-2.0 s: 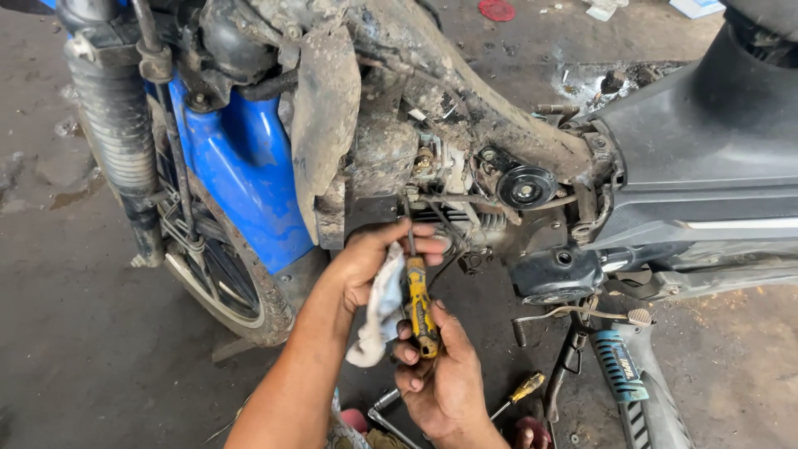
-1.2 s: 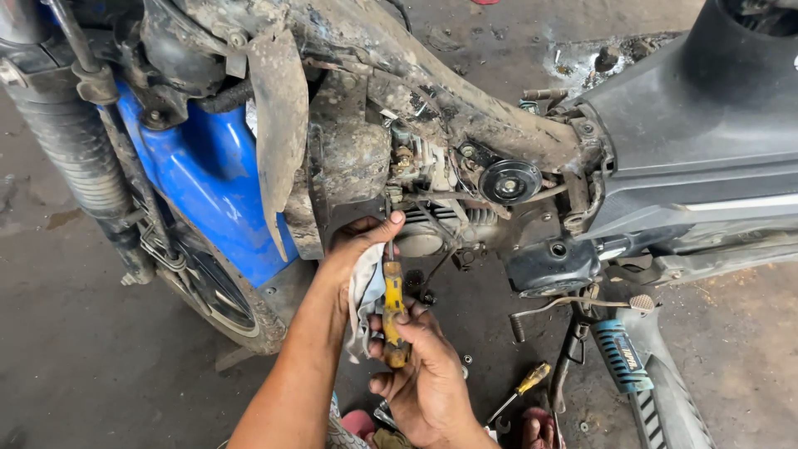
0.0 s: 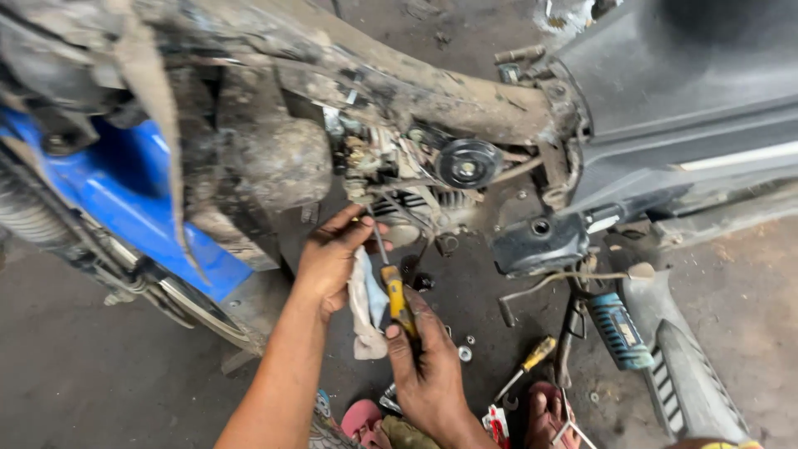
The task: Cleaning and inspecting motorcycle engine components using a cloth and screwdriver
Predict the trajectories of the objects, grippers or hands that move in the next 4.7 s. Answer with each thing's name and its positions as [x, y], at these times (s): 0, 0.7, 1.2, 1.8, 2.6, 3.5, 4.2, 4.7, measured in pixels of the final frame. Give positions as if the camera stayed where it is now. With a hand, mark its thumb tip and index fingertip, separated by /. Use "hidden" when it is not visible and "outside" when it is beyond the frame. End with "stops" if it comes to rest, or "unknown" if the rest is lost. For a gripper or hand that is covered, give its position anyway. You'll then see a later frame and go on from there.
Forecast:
yellow-handled screwdriver: [393, 284] [392, 284] [392, 287] [418, 279] [414, 285] [379, 285] [379, 296] [396, 326]
left hand: [370, 224]/[366, 205] [369, 222]/[363, 206] [371, 225]/[369, 207] [380, 226]/[368, 207] [383, 223]/[395, 218] [377, 219]/[389, 228] [378, 215]/[368, 233] [378, 216]/[363, 224]
right hand: [394, 329]/[401, 291] [399, 320]/[393, 293] [403, 317]/[397, 299] [430, 310]/[418, 290] [417, 315]/[423, 311] [397, 309]/[385, 312] [362, 333]/[385, 296] [367, 327]/[381, 304]

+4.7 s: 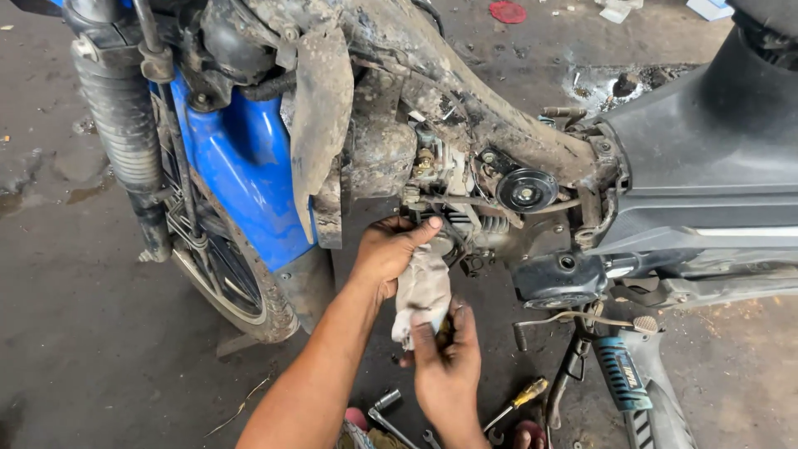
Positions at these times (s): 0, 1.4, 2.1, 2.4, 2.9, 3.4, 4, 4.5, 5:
yellow-handled screwdriver: [441, 322] [449, 315] [426, 281] [433, 283] [447, 296] [409, 281] [402, 274] [402, 276] [410, 279]
white and pale blue cloth: [421, 292] [414, 303] [417, 254] [425, 254] [416, 266] [405, 266] stops
left hand: [440, 222]/[421, 228] [428, 226]/[430, 237] [441, 211]/[421, 197] [437, 215]/[427, 220] [441, 209]/[417, 229] [415, 187]/[417, 196] [417, 188]/[430, 203] [413, 184]/[422, 199] [417, 186]/[422, 218]
right hand: [416, 317]/[429, 301] [434, 323]/[449, 297] [425, 307]/[436, 272] [441, 303]/[443, 280] [455, 316]/[458, 293] [409, 323]/[409, 288] [403, 322]/[399, 278] [399, 327]/[389, 281] [412, 303]/[417, 290]

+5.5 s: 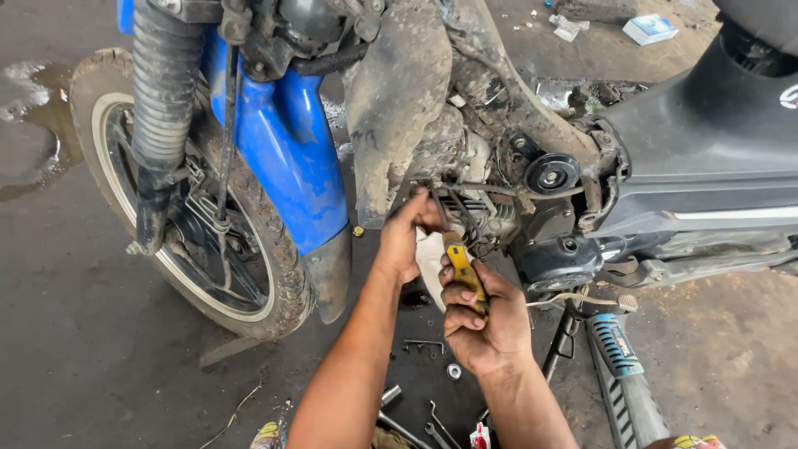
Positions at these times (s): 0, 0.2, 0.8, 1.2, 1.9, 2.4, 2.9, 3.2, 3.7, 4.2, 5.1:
yellow-handled screwdriver: [456, 254] [456, 259] [448, 248] [447, 251] [452, 245] [466, 250] [485, 281] [478, 266] [488, 264] [485, 263] [449, 258]
white and pale blue cloth: [431, 264] [431, 276] [437, 248] [432, 247] [434, 248] [422, 251] [449, 255] [466, 248] [476, 248] [478, 249] [467, 229]
left hand: [426, 192]/[448, 215] [443, 200]/[449, 215] [425, 210]/[428, 199] [416, 211]/[414, 201] [420, 198]/[419, 185] [410, 206]/[420, 188] [482, 220]/[440, 184] [479, 213]/[453, 172] [480, 213]/[466, 173] [482, 212]/[470, 171] [478, 182]/[453, 169]
right hand: [472, 265]/[451, 260] [436, 296]/[470, 262] [442, 281]/[452, 235] [456, 270]/[449, 249] [458, 266]/[445, 235] [480, 266]/[476, 245] [496, 309]/[499, 273] [485, 298]/[486, 269] [485, 294]/[498, 260] [484, 294]/[494, 260] [464, 269]/[464, 245]

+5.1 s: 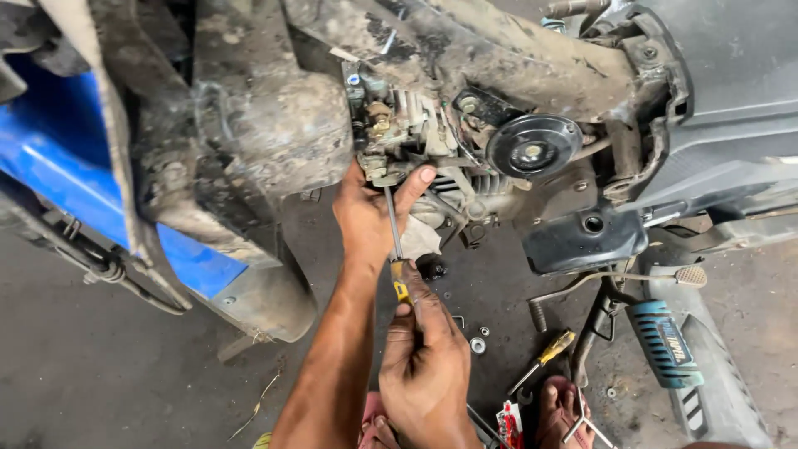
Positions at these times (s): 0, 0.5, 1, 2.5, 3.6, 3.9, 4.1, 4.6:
yellow-handled screwdriver: [400, 281] [397, 328] [449, 371] [497, 440] stops
white and pale blue cloth: [419, 238] [406, 266] [385, 315] outside outside outside outside outside
thin rubber hose: [446, 210] [446, 210] [446, 210] [446, 210] [466, 246] [455, 221] [463, 221] [464, 220]
left hand: [424, 169]/[393, 150] [427, 186]/[388, 178] [394, 236]/[349, 200] [382, 227]/[378, 202] [527, 281]/[527, 275] [509, 252]/[513, 258] [520, 248]/[518, 241] [517, 247]/[516, 234]
right hand: [405, 311]/[407, 271] [411, 327]/[409, 277] [452, 379]/[464, 348] outside outside outside outside outside

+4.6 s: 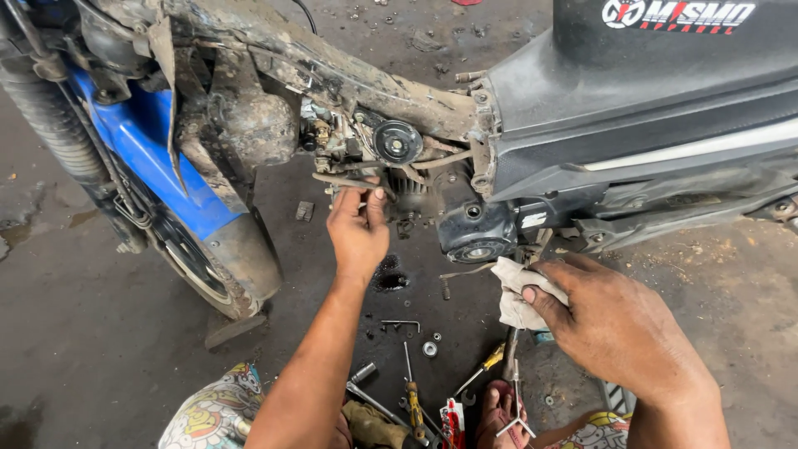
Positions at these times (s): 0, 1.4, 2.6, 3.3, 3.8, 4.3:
white and pale blue cloth: [522, 294] [522, 302] [512, 305] [508, 300] [498, 322] [483, 319]
thin rubber hose: [353, 182] [394, 205] [381, 195] [386, 196] [379, 208] [379, 208]
left hand: [375, 192]/[377, 186] [405, 221]/[403, 228] [400, 207]/[395, 212] [404, 218]/[400, 219] [360, 160]/[350, 149] [319, 179]/[323, 180]
right hand: [527, 294]/[533, 277] [526, 302]/[529, 284] [517, 309]/[520, 280] [525, 299]/[515, 266] [523, 314]/[500, 283] [480, 287]/[483, 274]

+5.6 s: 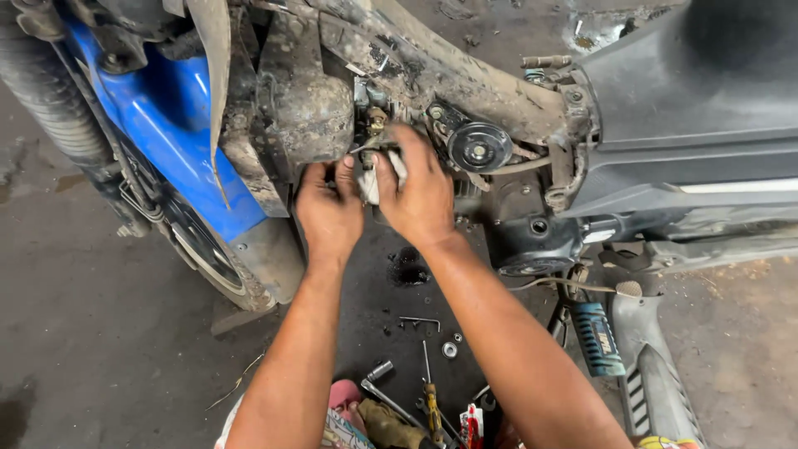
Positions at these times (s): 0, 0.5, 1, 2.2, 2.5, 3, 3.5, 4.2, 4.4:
white and pale blue cloth: [378, 178] [361, 171] [370, 167] [366, 177] [367, 172] [375, 168] stops
left hand: [346, 159]/[346, 168] [345, 151]/[336, 157] [350, 133]/[344, 131] [346, 149]/[354, 149] [355, 144]/[365, 147] [357, 143]/[350, 144] [355, 149]/[356, 152] [359, 135]/[350, 139] [362, 139]/[351, 141]
right hand: [378, 159]/[390, 127] [376, 140]/[382, 132] [384, 140]/[385, 130] [377, 149]/[382, 138] [380, 144]/[383, 133] [371, 143]/[376, 135] [379, 139]/[386, 136] [380, 140]/[381, 132] [380, 141]/[383, 129]

